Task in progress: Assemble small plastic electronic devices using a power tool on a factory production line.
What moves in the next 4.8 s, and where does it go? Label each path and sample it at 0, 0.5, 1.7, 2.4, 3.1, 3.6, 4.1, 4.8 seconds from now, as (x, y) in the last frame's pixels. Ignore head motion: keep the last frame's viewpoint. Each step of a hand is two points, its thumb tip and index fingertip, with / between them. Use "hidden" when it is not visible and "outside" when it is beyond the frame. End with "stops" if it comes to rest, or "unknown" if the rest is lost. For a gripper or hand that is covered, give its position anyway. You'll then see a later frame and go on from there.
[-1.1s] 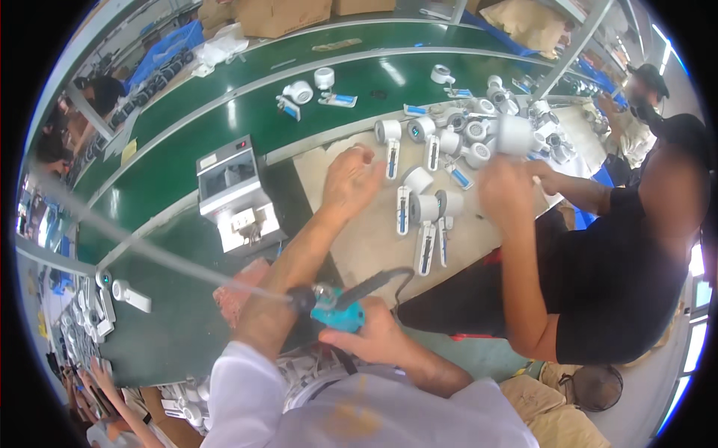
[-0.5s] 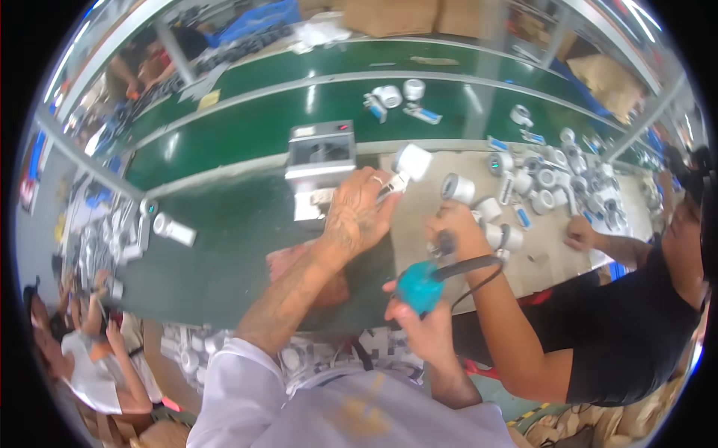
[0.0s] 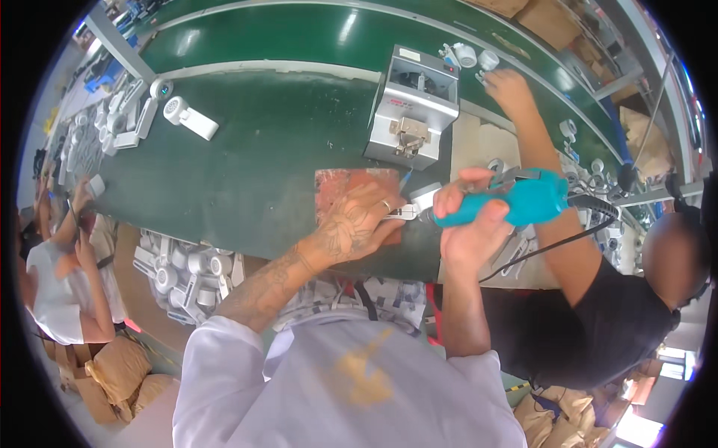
teal electric screwdriver: (505, 203) (479, 191) (488, 180) (457, 107) (459, 143) (471, 113) (477, 131) (474, 163)
white handheld fan: (411, 207) (406, 216) (406, 208) (404, 196) (404, 200) (405, 195) stops
left hand: (397, 223)/(399, 205) (401, 226)/(400, 207) (401, 221)/(400, 202) (394, 195)/(391, 184) (394, 197)/(395, 182) (391, 194)/(391, 184) (391, 192)/(393, 180) (399, 203)/(400, 184)
right hand: (504, 213)/(463, 172) (479, 200)/(444, 166) (484, 178)/(450, 147) (442, 100)/(427, 108) (446, 138)/(430, 145) (450, 103)/(435, 104) (458, 118)/(436, 122) (449, 165)/(434, 166)

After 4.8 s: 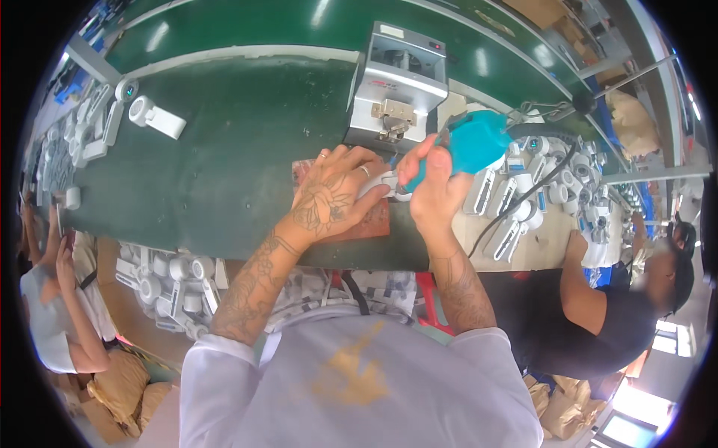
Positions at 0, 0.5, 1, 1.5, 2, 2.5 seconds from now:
teal electric screwdriver: (462, 148) (529, 223) (465, 163) (424, 144) stops
white handheld fan: (387, 183) (377, 211) (226, 180) (181, 107) stops
left hand: (380, 192)/(379, 172) (360, 235)/(350, 215) (223, 204)/(242, 217) (216, 167)/(189, 153) (212, 188)/(199, 171) (212, 187)/(200, 169)
right hand: (433, 151)/(416, 152) (495, 206)/(481, 183) (432, 192)/(461, 168) (419, 203)/(424, 190) (379, 287)/(379, 278) (506, 294)/(515, 286)

